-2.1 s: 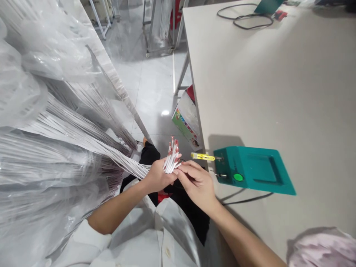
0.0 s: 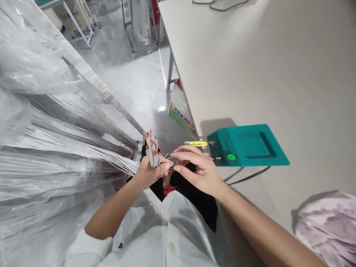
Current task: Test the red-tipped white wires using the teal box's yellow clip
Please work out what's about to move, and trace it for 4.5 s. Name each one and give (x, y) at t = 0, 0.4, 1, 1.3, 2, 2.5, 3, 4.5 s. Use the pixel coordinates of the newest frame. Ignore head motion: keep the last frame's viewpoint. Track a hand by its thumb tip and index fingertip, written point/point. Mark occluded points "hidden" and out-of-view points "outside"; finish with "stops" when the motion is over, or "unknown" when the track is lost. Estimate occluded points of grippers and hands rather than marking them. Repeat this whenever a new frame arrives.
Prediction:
bundle of red-tipped white wires: (154, 159) (152, 159) (156, 160) (154, 159) (159, 162) (163, 162) (159, 162) (155, 159)
left hand: (171, 163)/(168, 172) (167, 170)/(167, 173) (174, 163)/(175, 168) (170, 162)/(172, 167) (174, 161)/(174, 164) (173, 161)/(170, 161) (172, 159)/(171, 160) (172, 163)/(171, 168)
right hand: (177, 165)/(171, 158) (174, 170)/(172, 171) (176, 159)/(173, 161) (178, 159)/(173, 162) (179, 158)/(176, 161) (179, 159)/(178, 165) (184, 154)/(177, 151) (179, 165)/(172, 165)

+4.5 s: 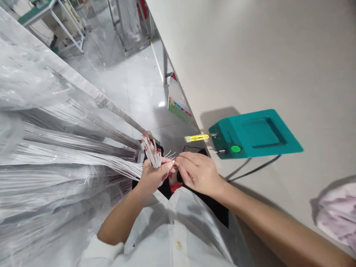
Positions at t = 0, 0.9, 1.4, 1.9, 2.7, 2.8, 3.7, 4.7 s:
bundle of red-tipped white wires: (155, 159) (159, 165) (160, 166) (165, 163) (166, 141) (166, 141) (167, 142) (158, 161)
left hand: (172, 162)/(173, 168) (173, 167)/(172, 157) (176, 170)/(178, 160) (180, 166)/(181, 155) (183, 142)/(181, 132) (184, 142)/(182, 131) (185, 143)/(181, 134) (179, 167)/(187, 159)
right hand: (180, 164)/(173, 164) (177, 162)/(176, 170) (179, 164)/(180, 170) (182, 160)/(185, 169) (203, 137)/(200, 135) (203, 136)/(202, 137) (199, 140)/(194, 127) (175, 159)/(168, 160)

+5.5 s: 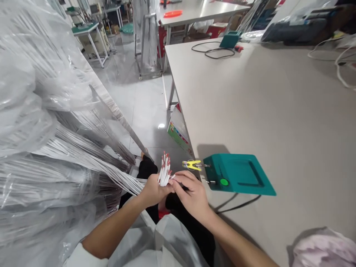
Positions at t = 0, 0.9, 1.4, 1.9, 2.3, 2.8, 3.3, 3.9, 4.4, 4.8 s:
bundle of red-tipped white wires: (164, 177) (157, 173) (162, 177) (156, 176) (158, 180) (156, 173) (155, 173) (156, 176) (156, 176) (156, 180)
left hand: (178, 186)/(171, 190) (172, 177)/(172, 177) (175, 179)/(176, 180) (170, 178)/(172, 180) (174, 188)/(173, 195) (172, 179)/(169, 176) (171, 178)/(168, 175) (172, 180)/(173, 186) (171, 179)/(171, 187) (169, 184)/(167, 183)
right hand: (172, 180)/(169, 181) (174, 180)/(168, 179) (178, 175)/(177, 178) (183, 174)/(178, 171) (178, 186)/(175, 188) (177, 177)/(174, 177) (174, 182)/(169, 183) (180, 181)/(176, 181) (178, 180)/(174, 179) (176, 181)/(174, 187)

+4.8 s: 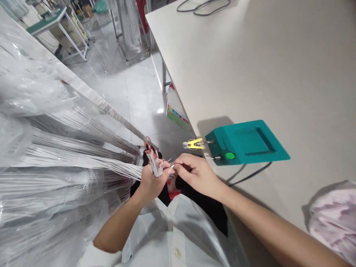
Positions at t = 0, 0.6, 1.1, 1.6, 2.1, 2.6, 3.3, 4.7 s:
bundle of red-tipped white wires: (156, 168) (156, 167) (162, 158) (164, 148) (167, 148) (169, 149) (165, 155) (167, 148)
left hand: (171, 169)/(168, 169) (172, 168)/(168, 163) (177, 161)/(177, 150) (179, 150)/(180, 141) (184, 149)/(181, 140) (184, 150)/(181, 140) (183, 156)/(179, 145) (183, 149)/(179, 140)
right hand: (176, 166)/(175, 172) (177, 164)/(172, 167) (200, 150)/(194, 140) (205, 141)/(203, 144) (204, 142)/(203, 144) (199, 146)/(194, 137) (186, 153)/(184, 147) (199, 143)/(198, 145)

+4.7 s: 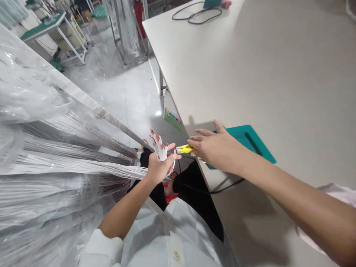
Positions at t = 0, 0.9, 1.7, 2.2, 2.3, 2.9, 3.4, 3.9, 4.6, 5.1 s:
bundle of red-tipped white wires: (161, 153) (158, 156) (155, 170) (161, 169) (164, 171) (141, 161) (148, 165) (158, 166) (141, 159) (145, 166)
left hand: (177, 154)/(174, 145) (172, 156)/(170, 147) (173, 179)/(178, 165) (173, 173)/(174, 168) (177, 176)/(177, 173) (155, 155)/(155, 153) (161, 161)/(160, 155) (167, 177)/(164, 166) (154, 158)/(152, 159) (160, 168)/(161, 171)
right hand: (192, 148)/(192, 150) (185, 160)/(184, 142) (173, 172)/(173, 179) (174, 171)/(168, 165) (172, 169)/(168, 169) (172, 171)/(167, 171) (150, 193)/(151, 190) (151, 187)/(153, 191) (160, 175)/(156, 179) (164, 175)/(160, 171)

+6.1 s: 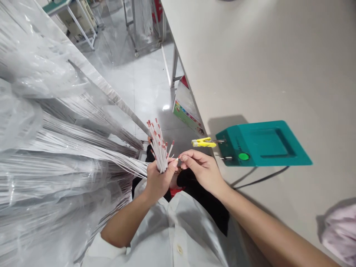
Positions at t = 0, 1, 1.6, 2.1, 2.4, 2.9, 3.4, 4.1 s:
bundle of red-tipped white wires: (161, 161) (164, 164) (160, 164) (164, 166) (160, 160) (166, 165) (163, 163) (175, 173)
left hand: (177, 161)/(179, 165) (177, 164)/(178, 166) (174, 163)/(177, 169) (181, 171)/(179, 180) (178, 165)/(179, 171) (178, 164)/(181, 171) (175, 161)/(178, 167) (178, 173)/(182, 174)
right hand: (182, 156)/(179, 160) (182, 158)/(180, 161) (182, 158)/(182, 164) (184, 171)/(183, 173) (181, 163)/(179, 166) (185, 165)/(181, 164) (187, 162)/(180, 157) (185, 167)/(187, 169)

